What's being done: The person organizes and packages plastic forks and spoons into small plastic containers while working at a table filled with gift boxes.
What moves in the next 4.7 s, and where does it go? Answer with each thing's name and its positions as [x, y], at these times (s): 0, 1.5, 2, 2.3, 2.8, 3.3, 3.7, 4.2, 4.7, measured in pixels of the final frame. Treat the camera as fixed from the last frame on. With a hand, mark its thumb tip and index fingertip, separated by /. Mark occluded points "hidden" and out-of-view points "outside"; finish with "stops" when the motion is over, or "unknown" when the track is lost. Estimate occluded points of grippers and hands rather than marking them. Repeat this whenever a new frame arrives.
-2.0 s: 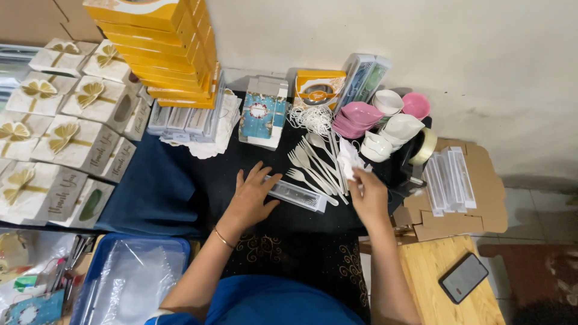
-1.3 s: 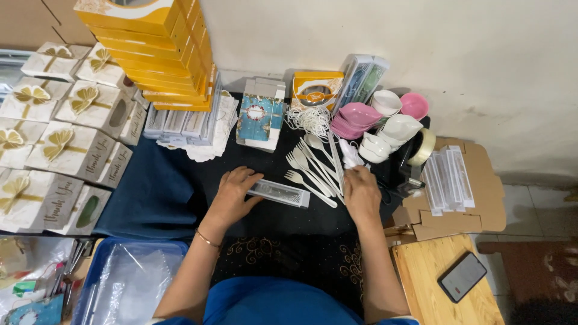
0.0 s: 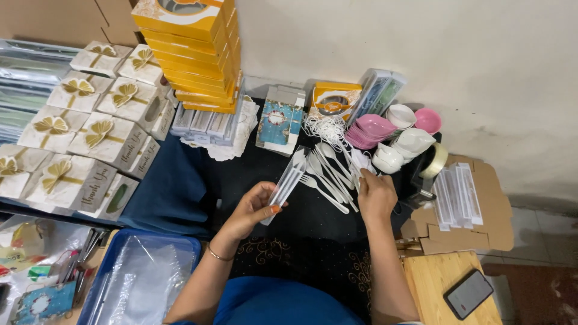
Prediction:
long clear plastic cutlery case: [284, 187] [314, 194] [305, 182] [287, 171] [283, 180] [276, 177] stops
white plastic spoon: hidden hidden hidden hidden [335, 165] [335, 165] [335, 165] [334, 163] [341, 179]
left hand: [282, 207]/[281, 189] [308, 212]/[301, 194] [304, 200]/[294, 182] [273, 191]/[269, 172] [266, 187]/[269, 168] [280, 214]/[285, 197] [296, 234]/[304, 221] [299, 240]/[305, 228] [317, 214]/[323, 201]
right hand: [365, 179]/[363, 171] [344, 177]/[343, 173] [354, 179]/[353, 167] [362, 201]/[359, 194] [363, 190]/[365, 184] [383, 178]/[381, 174] [370, 178]/[369, 172] [342, 168]/[338, 162] [342, 187]/[343, 178]

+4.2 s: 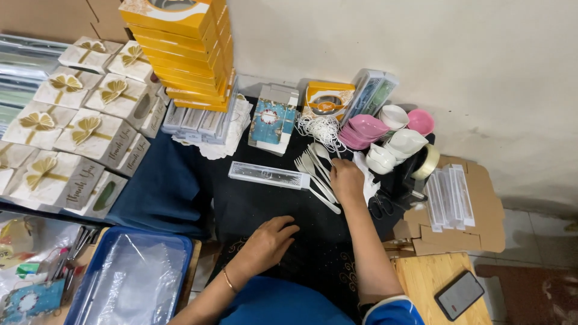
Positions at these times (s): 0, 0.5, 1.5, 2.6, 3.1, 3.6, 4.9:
white plastic spoon: [329, 162] [335, 178] [304, 221] [316, 243] [316, 290] [317, 322] outside
small metal blade: hidden hidden hidden [383, 182] [352, 238] [344, 288] [344, 289]
left hand: [291, 239]/[297, 227] [309, 213]/[315, 200] [304, 208]/[307, 207] [316, 227]/[322, 215] [323, 270]/[333, 259] [326, 297]/[330, 296] [326, 301]/[330, 303]
right hand: [336, 168]/[333, 161] [335, 186]/[337, 177] [370, 192]/[370, 184] [385, 191]/[388, 190] [365, 253]/[351, 234] [346, 297]/[345, 272] [348, 299]/[343, 272]

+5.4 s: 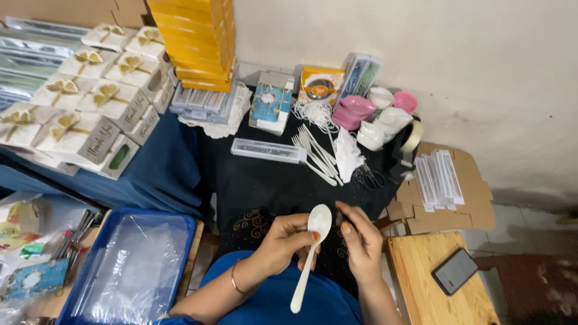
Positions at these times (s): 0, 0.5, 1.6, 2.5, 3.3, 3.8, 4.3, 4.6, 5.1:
white plastic spoon: [312, 255] [309, 255] [310, 256] [311, 260] [308, 264] [310, 266] [309, 256] [309, 253] [312, 250]
left hand: [319, 235]/[323, 238] [318, 235]/[322, 237] [318, 236]/[322, 242] [320, 240]/[323, 243] [319, 244]/[321, 248] [320, 247]/[320, 251] [317, 238]/[326, 234] [316, 237]/[328, 228] [318, 234]/[328, 229]
right hand: [344, 225]/[338, 203] [336, 229]/[331, 210] [337, 228]/[330, 210] [346, 226]/[342, 207] [343, 237]/[338, 217] [340, 235]/[336, 215] [342, 235]/[335, 216] [344, 231]/[338, 213] [339, 232]/[331, 215]

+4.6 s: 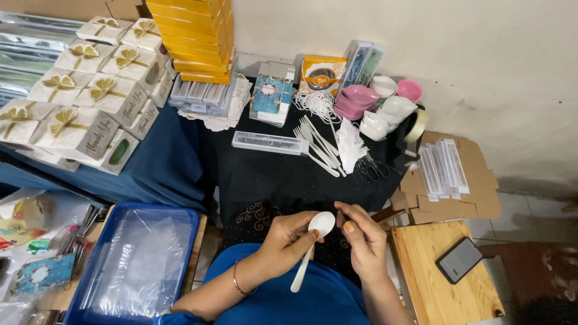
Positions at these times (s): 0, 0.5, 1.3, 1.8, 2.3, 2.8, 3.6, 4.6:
white plastic spoon: [312, 247] [315, 244] [309, 231] [312, 228] [311, 228] [313, 228] [312, 226] [298, 242]
small metal blade: [340, 218] [335, 216] [342, 219] [335, 227] [343, 223] [333, 227] [330, 222] [327, 214]
left hand: [318, 231]/[331, 222] [321, 228]/[331, 222] [309, 227]/[327, 214] [306, 226]/[324, 210] [305, 224]/[322, 210] [306, 225]/[323, 209] [305, 226]/[322, 209] [307, 228]/[325, 219]
right hand: [347, 225]/[341, 206] [342, 225]/[334, 209] [351, 224]/[341, 205] [344, 229]/[331, 214] [352, 228]/[340, 209] [343, 228]/[331, 213] [340, 223]/[329, 208] [336, 219]/[324, 204]

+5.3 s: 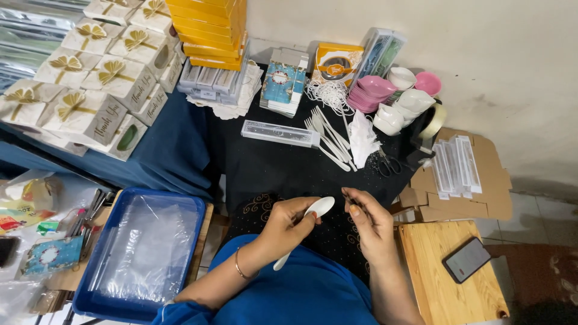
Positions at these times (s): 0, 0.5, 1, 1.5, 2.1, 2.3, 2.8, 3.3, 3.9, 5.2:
white plastic spoon: [306, 228] [307, 216] [304, 226] [304, 226] [311, 211] [313, 214] [300, 236] [305, 242] [305, 245] [301, 242]
small metal blade: [349, 200] [336, 205] [340, 204] [341, 204] [336, 207] [336, 192] [342, 203] [338, 211] [340, 218] [335, 216]
left hand: [314, 213]/[327, 204] [310, 212]/[322, 192] [313, 213]/[326, 195] [311, 214]/[322, 195] [305, 211]/[314, 191] [307, 216]/[317, 195] [315, 217]/[330, 206] [319, 225]/[338, 214] [320, 231]/[341, 218] [314, 230]/[333, 215]
right hand: [354, 205]/[347, 191] [338, 212]/[338, 193] [342, 210]/[341, 191] [343, 211]/[342, 192] [339, 216]/[336, 195] [343, 200]/[342, 183] [349, 208]/[340, 190] [346, 218]/[335, 201] [350, 223]/[335, 209] [340, 216]/[329, 210]

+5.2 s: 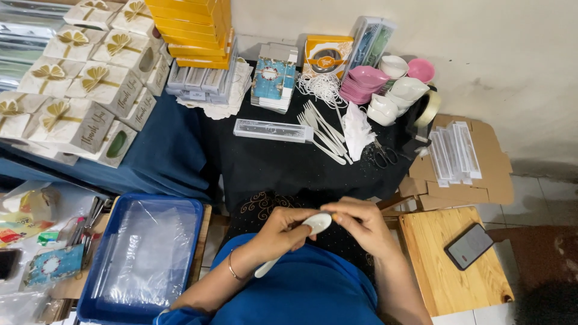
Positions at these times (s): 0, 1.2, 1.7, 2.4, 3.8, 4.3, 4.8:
white plastic spoon: [296, 240] [298, 155] [305, 151] stops
white plastic spoon: hidden hidden [326, 129] [318, 139] [313, 209] [319, 210] [318, 213]
small metal blade: [329, 213] hidden hidden hidden [384, 139] [348, 192] [336, 184]
left hand: [309, 228]/[328, 212] [281, 160]/[264, 137] [300, 157]/[307, 149] [289, 146]/[302, 150] [317, 213]/[325, 187] [324, 210]/[329, 186] [324, 210]/[331, 181]
right hand: [334, 213]/[323, 206] [317, 169]/[309, 159] [331, 130]/[329, 127] [328, 143]/[328, 142] [387, 148]/[385, 136] [352, 196]/[352, 180] [340, 190]/[339, 176]

